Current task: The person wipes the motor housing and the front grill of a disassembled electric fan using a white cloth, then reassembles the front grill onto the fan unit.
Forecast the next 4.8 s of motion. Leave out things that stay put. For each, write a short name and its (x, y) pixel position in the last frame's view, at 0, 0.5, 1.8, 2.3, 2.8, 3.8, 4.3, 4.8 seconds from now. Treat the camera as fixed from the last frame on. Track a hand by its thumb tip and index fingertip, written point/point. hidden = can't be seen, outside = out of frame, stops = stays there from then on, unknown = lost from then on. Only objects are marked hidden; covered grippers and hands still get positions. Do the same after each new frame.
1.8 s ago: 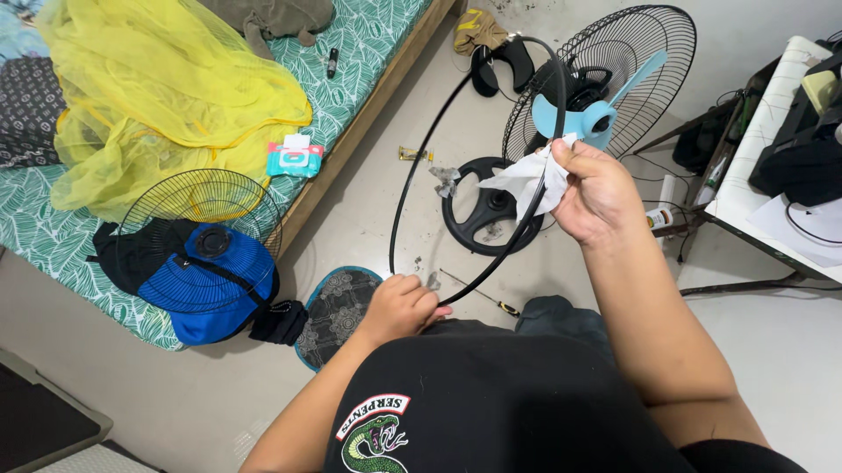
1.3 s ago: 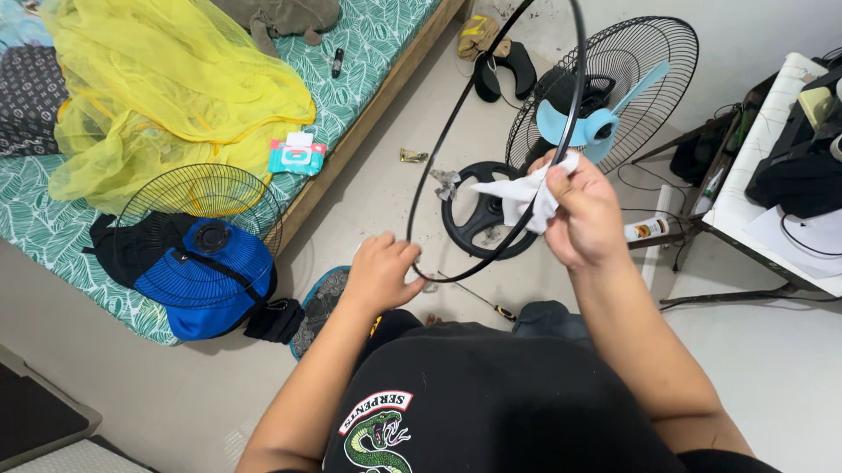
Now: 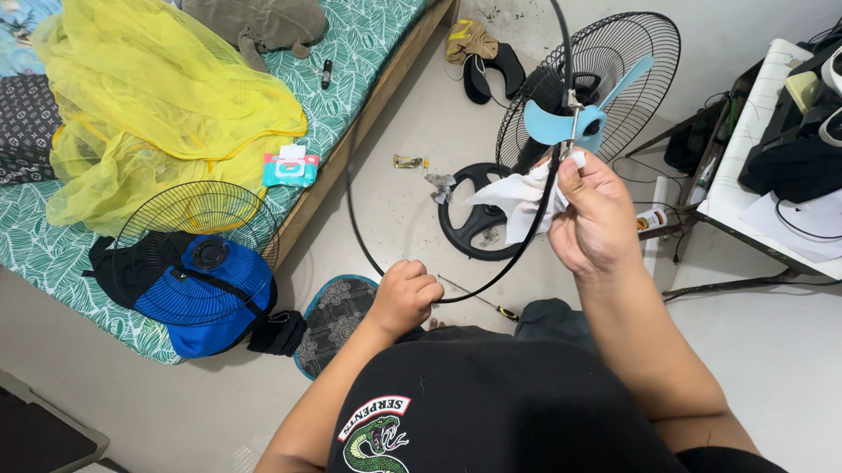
black fan rim ring: (460, 138) (452, 148) (460, 209) (517, 232) (469, 183) (158, 397) outside (106, 407)
white cloth: (526, 197) (507, 179) (537, 211) (460, 226) (494, 299) (371, 287) (308, 274) (239, 261)
black wire front fan grill: (196, 252) (196, 252) (196, 252) (196, 252) (196, 252) (196, 252) (196, 252) (199, 234)
left hand: (432, 297)/(432, 296) (413, 300)/(412, 303) (395, 327)/(392, 327) (412, 306)/(410, 310) (395, 294)/(390, 300) (240, 419)/(216, 417) (173, 472)/outside (138, 429)/(114, 434)
right hand: (570, 162)/(552, 166) (565, 166)/(537, 146) (576, 125)/(542, 174) (540, 198)/(486, 194) (493, 304)/(490, 294) (368, 292)/(364, 286) (310, 304)/(300, 298) (240, 248)/(244, 249)

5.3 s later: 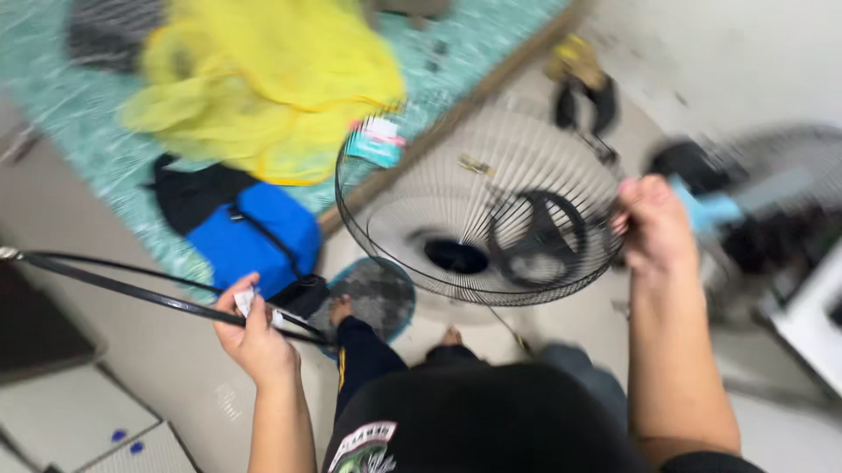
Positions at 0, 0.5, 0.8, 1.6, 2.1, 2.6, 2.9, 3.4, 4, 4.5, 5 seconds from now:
black fan rim ring: (164, 292) (446, 215) (545, 135) (644, 166) (640, 237) (606, 259) (582, 274) (578, 174) (561, 224) (574, 276) (565, 270)
black wire front fan grill: (476, 210) (743, 280) outside (724, 399) (676, 355) (587, 329) (564, 333) (567, 266) (711, 243) (692, 243) (701, 259)
left hand: (259, 293)/(243, 281) (461, 224)/(457, 190) (560, 283)/(576, 265) (652, 337)/(656, 337) (618, 376)/(597, 374) (553, 356)/(529, 356) (517, 358)/(497, 352) (498, 346)/(486, 343) (591, 247)/(594, 264) (583, 250)/(590, 260) (580, 271)/(582, 273)
right hand: (626, 185)/(634, 195) outside (825, 472)/outside (722, 393)/(737, 395) (758, 352)/(774, 332) (660, 355)/(643, 354) (604, 341)/(573, 338) (676, 259)/(635, 241) (830, 269)/(797, 253) (803, 254)/(779, 247) (815, 255)/(798, 252)

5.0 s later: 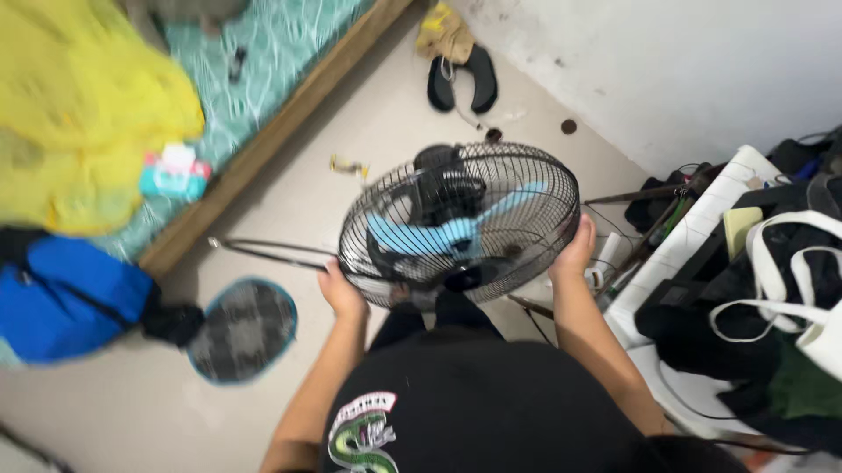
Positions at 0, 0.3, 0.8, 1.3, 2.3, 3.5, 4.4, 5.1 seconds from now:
black fan rim ring: (309, 259) (290, 294) (133, 469) outside outside outside outside (234, 314)
black wire front fan grill: (460, 234) (447, 291) (429, 248) (386, 281) (364, 127) outside outside (254, 336)
left hand: (328, 258)/(336, 259) (288, 297)/(302, 296) (140, 436)/(158, 430) outside outside outside outside (45, 417)/(73, 416)
right hand: (590, 219)/(576, 216) (585, 225)/(576, 261) (578, 192)/(560, 228) (524, 203)/(519, 247) (590, 123)/(566, 167) (515, 385)/(499, 355) (444, 272)/(407, 286) (424, 196)/(421, 209)

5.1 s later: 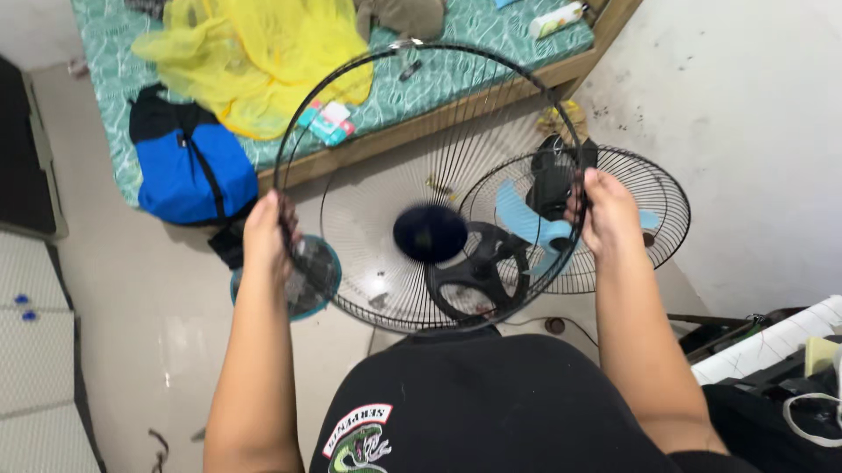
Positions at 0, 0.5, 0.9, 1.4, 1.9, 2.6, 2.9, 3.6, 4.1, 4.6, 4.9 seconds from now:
black fan rim ring: (430, 187) (437, 207) (425, 195) (420, 199) (411, 135) (444, 134) (441, 177) (422, 116) (399, 209) (415, 199) (416, 194)
black wire front fan grill: (430, 210) (439, 202) (428, 200) (425, 206) (418, 168) (448, 168) (447, 194) (438, 155) (407, 211) (420, 194) (423, 194)
left hand: (271, 192)/(281, 204) (286, 211)/(304, 210) (280, 234)/(288, 222) (281, 250)/(274, 224) (250, 237)/(240, 200) (241, 212)/(262, 210) (271, 234)/(282, 217) (197, 200)/(242, 220) (235, 151)/(251, 165) (269, 234)/(286, 230) (268, 238)/(285, 225)
right hand: (592, 169)/(583, 179) (585, 187)/(573, 187) (576, 176)/(559, 168) (575, 192)/(562, 178) (607, 155)/(594, 147) (648, 141)/(634, 134) (620, 179)/(612, 171) (644, 116)/(635, 111) (553, 180)/(537, 178) (556, 205)/(545, 190) (581, 179)/(564, 175)

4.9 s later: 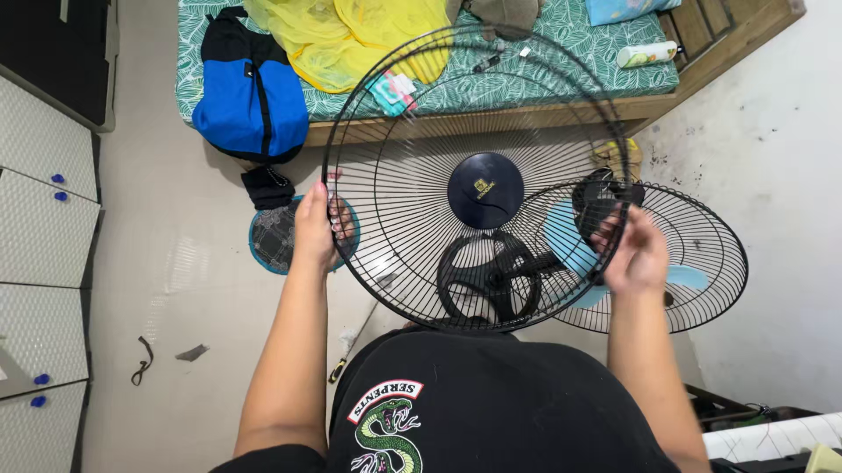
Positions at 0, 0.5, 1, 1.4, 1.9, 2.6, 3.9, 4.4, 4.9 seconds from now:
black fan rim ring: (474, 184) (476, 148) (480, 146) (456, 175) (467, 187) (505, 127) (602, 245) (627, 259) (636, 263)
black wire front fan grill: (480, 185) (484, 160) (484, 179) (457, 191) (465, 200) (478, 146) (585, 266) (616, 273) (623, 272)
left hand: (320, 183)/(339, 175) (291, 128)/(312, 116) (291, 125)/(306, 130) (276, 92)/(295, 87) (310, 79)/(335, 79) outside/(260, 5) (547, 155)/(534, 161) (563, 196)/(550, 196) (566, 203)/(559, 202)
right hand: (641, 218)/(623, 209) (650, 198)/(632, 190) (656, 226)/(637, 220) (658, 200)/(644, 181) (663, 120)/(651, 120) (740, 186)/(701, 165) (748, 299)/(726, 305) (745, 308)/(732, 318) (741, 321)/(728, 325)

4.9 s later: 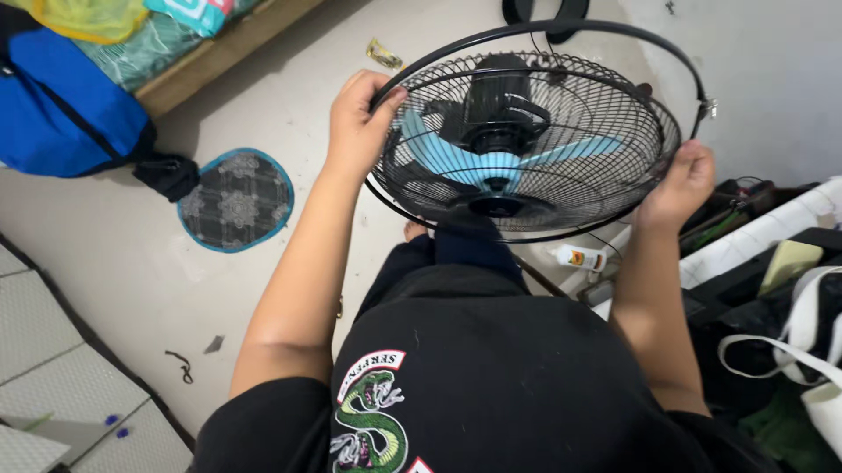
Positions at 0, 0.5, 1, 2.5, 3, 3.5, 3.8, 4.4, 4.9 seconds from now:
black fan rim ring: (533, 131) (534, 136) (531, 143) (530, 140) (528, 138) (527, 138) (529, 133) (510, 141) (509, 144)
black wire front fan grill: (520, 151) (519, 162) (512, 169) (515, 154) (508, 152) (513, 153) (514, 148) (504, 156) (504, 157)
left hand: (400, 98)/(390, 99) (401, 94)/(388, 97) (398, 100)/(387, 103) (380, 121)/(387, 103) (378, 121)/(380, 94) (388, 120)/(387, 86) (378, 115)/(379, 81) (361, 162)/(360, 138) (365, 174)/(360, 152)
right hand: (691, 144)/(676, 153) (698, 139)/(683, 154) (686, 144)/(669, 170) (689, 150)/(679, 137) (679, 153)/(675, 144) (649, 145)/(671, 129) (670, 141)/(684, 119) (658, 114)/(661, 93) (659, 114)/(656, 97)

